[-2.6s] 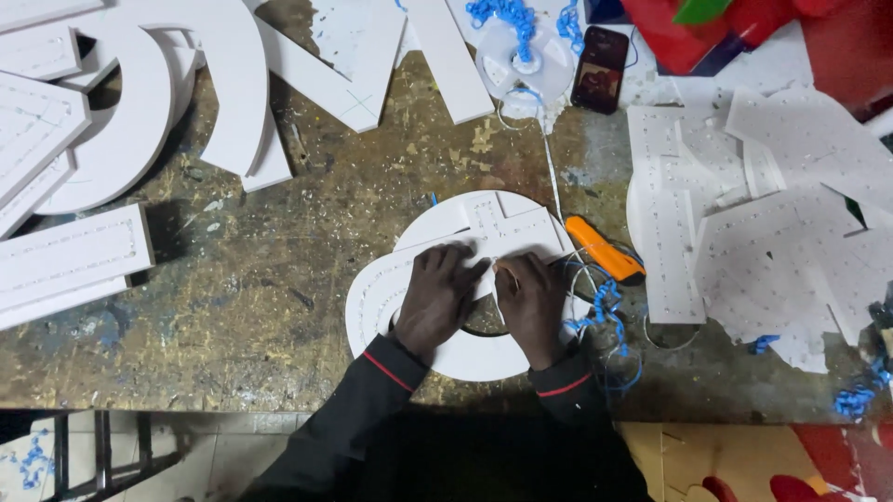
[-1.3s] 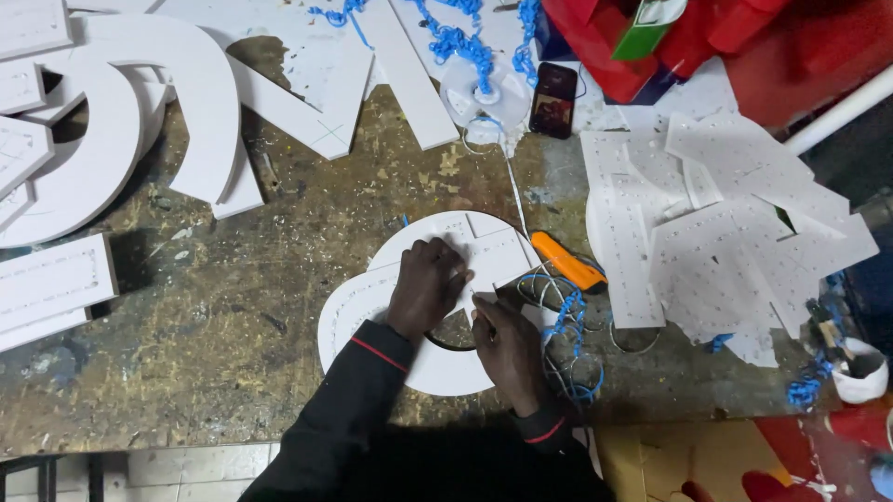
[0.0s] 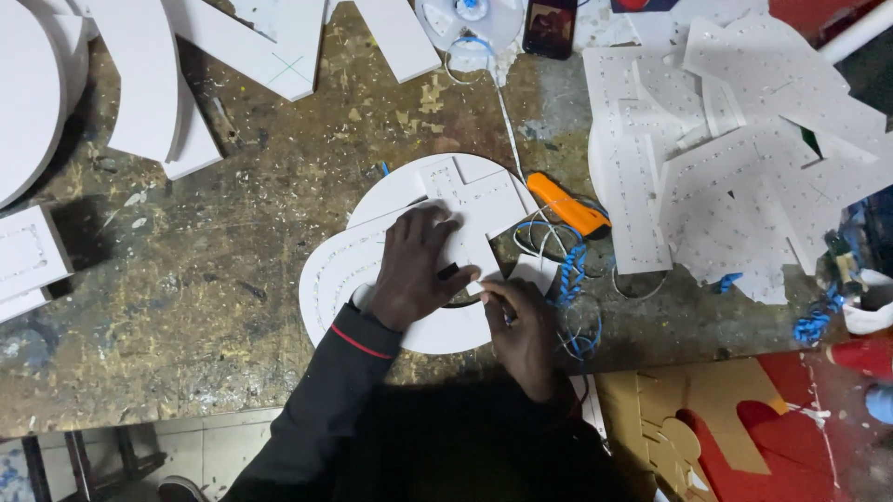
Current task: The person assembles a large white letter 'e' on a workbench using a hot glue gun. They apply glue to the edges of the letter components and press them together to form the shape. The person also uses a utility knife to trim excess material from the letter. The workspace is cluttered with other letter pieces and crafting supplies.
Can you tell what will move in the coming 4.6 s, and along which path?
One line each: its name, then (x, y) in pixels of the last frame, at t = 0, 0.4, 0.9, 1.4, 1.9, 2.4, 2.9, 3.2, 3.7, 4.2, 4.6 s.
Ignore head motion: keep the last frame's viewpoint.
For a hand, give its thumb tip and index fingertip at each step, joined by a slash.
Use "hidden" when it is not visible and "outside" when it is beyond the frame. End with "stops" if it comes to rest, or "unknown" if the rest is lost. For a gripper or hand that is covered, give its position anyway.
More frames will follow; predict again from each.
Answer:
white letter f: (388, 243) (394, 243) (397, 241) (396, 243) (394, 244) (395, 246) (388, 253) (374, 250) (378, 183) (406, 177) (410, 174)
white LED strip: (491, 283) (488, 282) (495, 282) (492, 279) (494, 278) (498, 274) (494, 267) (482, 278) (473, 277) (460, 273) (457, 281)
left hand: (476, 276)/(457, 225) (487, 281)/(483, 280) (481, 289)/(481, 282) (483, 274)/(483, 265) (486, 285)/(481, 267) (488, 279)/(480, 263) (475, 304)/(454, 290) (458, 293)/(434, 277) (445, 269)/(429, 243) (440, 258)/(440, 234) (439, 261)/(441, 233)
right hand: (483, 295)/(478, 288) (489, 293)/(472, 290) (492, 280)/(486, 276) (485, 283)/(484, 279) (485, 282)/(487, 276) (492, 274)/(493, 250) (488, 277)/(485, 254) (479, 286)/(474, 264) (489, 288)/(479, 283) (488, 286)/(464, 288) (482, 305)/(469, 299)

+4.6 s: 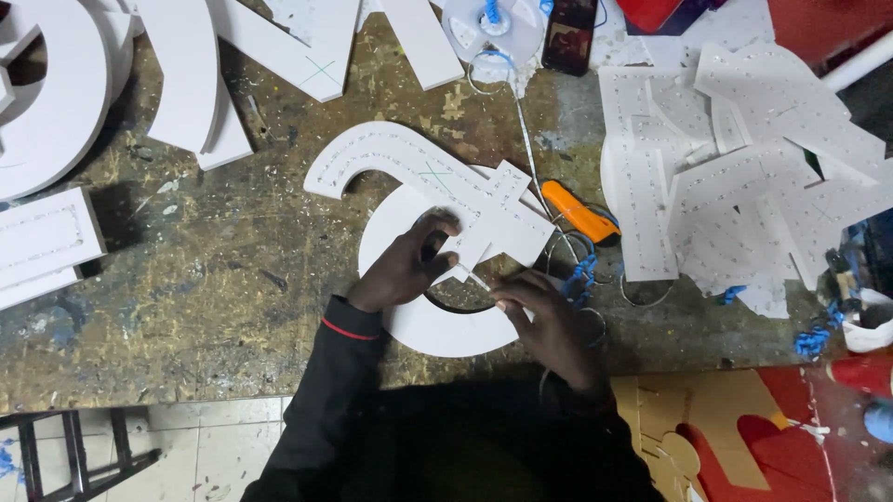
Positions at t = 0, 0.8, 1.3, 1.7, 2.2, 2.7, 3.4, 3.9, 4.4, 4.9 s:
white letter f: (435, 173) (447, 168) (446, 169) (446, 168) (446, 166) (445, 170) (447, 166) (452, 155) (445, 171) (445, 171)
white LED strip: (476, 278) (470, 268) (476, 251) (476, 248) (470, 245) (468, 246) (467, 241) (467, 217) (522, 139) (522, 139)
left hand: (459, 258)/(462, 230) (458, 269)/(467, 265) (453, 259)/(460, 254) (461, 254)/(456, 251) (458, 255)/(455, 240) (464, 254)/(457, 239) (462, 248)/(466, 235) (481, 221)/(501, 186) (531, 87)/(526, 72) (518, 85)/(519, 67)
right hand: (499, 301)/(487, 295) (477, 276)/(465, 272) (465, 254)/(465, 246) (468, 254)/(465, 247) (468, 249)/(466, 241) (470, 252)/(467, 244) (479, 251)/(470, 246) (488, 210)/(472, 206) (562, 51)/(557, 29) (568, 23)/outside

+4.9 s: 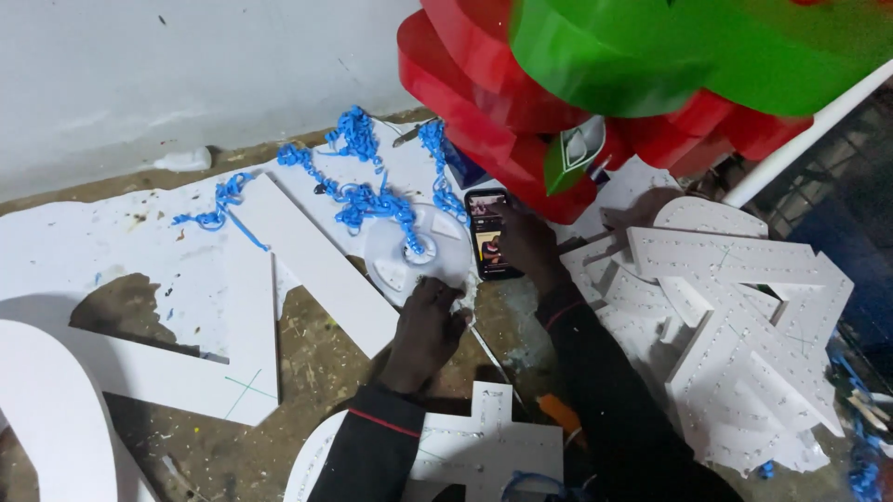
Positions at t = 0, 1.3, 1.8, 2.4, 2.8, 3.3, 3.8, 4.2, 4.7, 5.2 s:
white letter f: (426, 452) (426, 452) (405, 466) (398, 440) (408, 450) (355, 475) (384, 445) (410, 454) (413, 435) (410, 430)
white LED strip: (490, 356) (490, 356) (493, 433) (477, 451) (474, 470) (453, 477) (449, 464) (453, 499) (439, 499) (435, 500)
left hand: (469, 316)/(463, 296) (438, 316)/(441, 301) (480, 417)/(481, 391) outside outside outside outside outside outside outside
right hand: (493, 235)/(482, 211) (403, 366)/(380, 338) (506, 489)/(493, 482) outside outside outside (840, 417)/(798, 376) outside outside outside

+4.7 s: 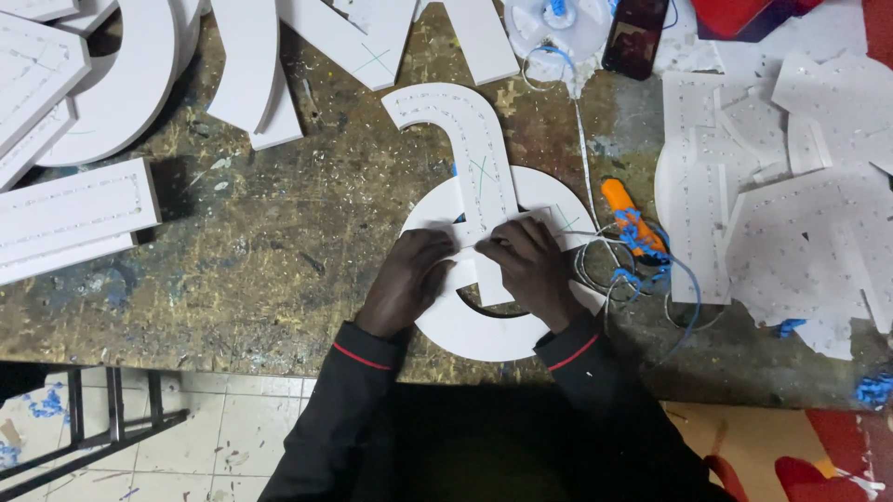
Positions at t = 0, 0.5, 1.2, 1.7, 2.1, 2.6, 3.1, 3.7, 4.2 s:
white LED strip: (474, 247) (471, 248) (485, 242) (487, 252) (488, 254) (493, 259) (496, 263) (486, 269) (498, 302)
left hand: (452, 262)/(457, 252) (449, 266)/(460, 255) (464, 273)/(478, 250) (481, 248)/(479, 246) (476, 246)/(481, 246) (480, 246)/(481, 246) (490, 247)/(481, 242) (492, 247)/(481, 239) (499, 277)/(482, 241)
right hand: (494, 249)/(480, 248) (500, 252)/(479, 252) (513, 251)/(494, 243) (505, 262)/(490, 254) (497, 265)/(483, 255) (492, 281)/(479, 258) (494, 292)/(489, 270) (492, 303)/(484, 279) (509, 308)/(504, 297)

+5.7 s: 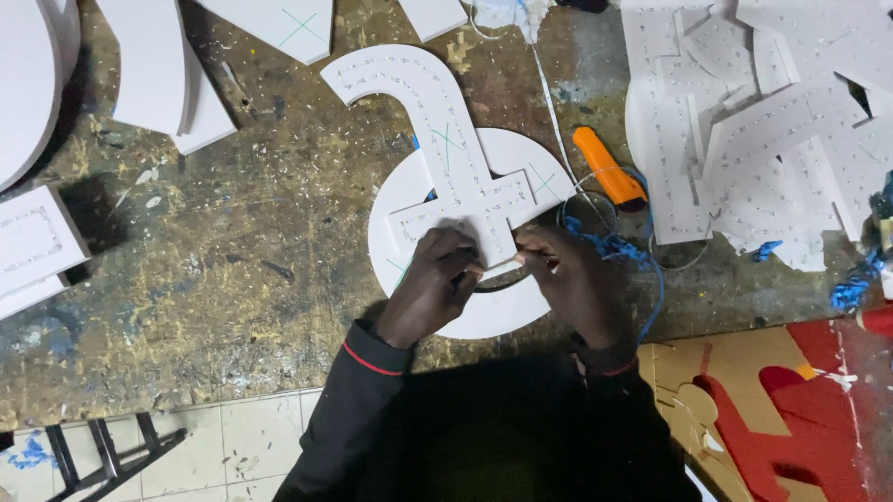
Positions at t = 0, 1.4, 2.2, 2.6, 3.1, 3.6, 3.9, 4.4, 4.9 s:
white letter f: (446, 139) (448, 142) (446, 138) (436, 132) (420, 106) (415, 113) (411, 111) (403, 106) (403, 105)
orange utility knife: (608, 169) (608, 169) (599, 163) (635, 140) (591, 160) (544, 193) (525, 208) (523, 251) (506, 263)
white LED strip: (502, 262) (539, 256) (570, 268) (582, 264) (566, 247) (550, 267) (548, 279) (527, 275) (526, 252)
left hand: (474, 274)/(481, 274) (495, 263)/(487, 259) (499, 263)/(487, 257) (496, 263)/(487, 244) (482, 241)/(470, 224) (483, 244)/(470, 226) (486, 238)/(472, 222) (475, 227)/(465, 215) (473, 230)/(468, 220)
right hand: (520, 253)/(516, 240) (518, 255)/(515, 245) (587, 173)/(593, 138) (644, 142)/(665, 111) (603, 169)/(596, 140) (560, 198)/(543, 177) (536, 229)/(532, 180) (515, 277)/(525, 230) (506, 291)/(509, 250)

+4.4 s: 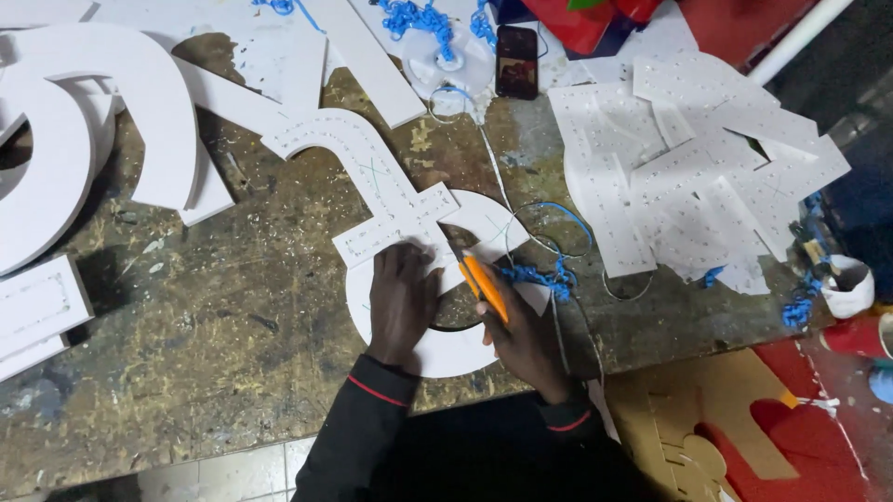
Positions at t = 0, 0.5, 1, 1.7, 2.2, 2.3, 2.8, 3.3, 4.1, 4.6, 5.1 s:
orange utility knife: (486, 286) (468, 294) (467, 295) (461, 289) (466, 289) (466, 288) (554, 278) (461, 238) (497, 237) (509, 261) (518, 257)
white LED strip: (453, 265) (460, 251) (455, 247) (449, 238) (444, 228) (446, 228) (525, 215) stops
left hand: (441, 269)/(432, 259) (439, 270)/(435, 263) (437, 270)/(432, 263) (432, 267)/(433, 263) (430, 264)/(432, 260) (433, 265)/(434, 263) (439, 268)/(434, 265) (439, 270)/(439, 258) (444, 271)/(441, 249) (459, 272)/(440, 240) (445, 285)/(406, 215)
right hand: (479, 308)/(484, 266) (469, 318)/(467, 280) (470, 322)/(468, 284) (473, 321)/(461, 274) (480, 318)/(462, 276) (478, 319)/(459, 288) (536, 307)/(542, 274) (464, 255)/(466, 219) (490, 253)/(498, 221) (497, 278)/(513, 245) (505, 274)/(519, 246)

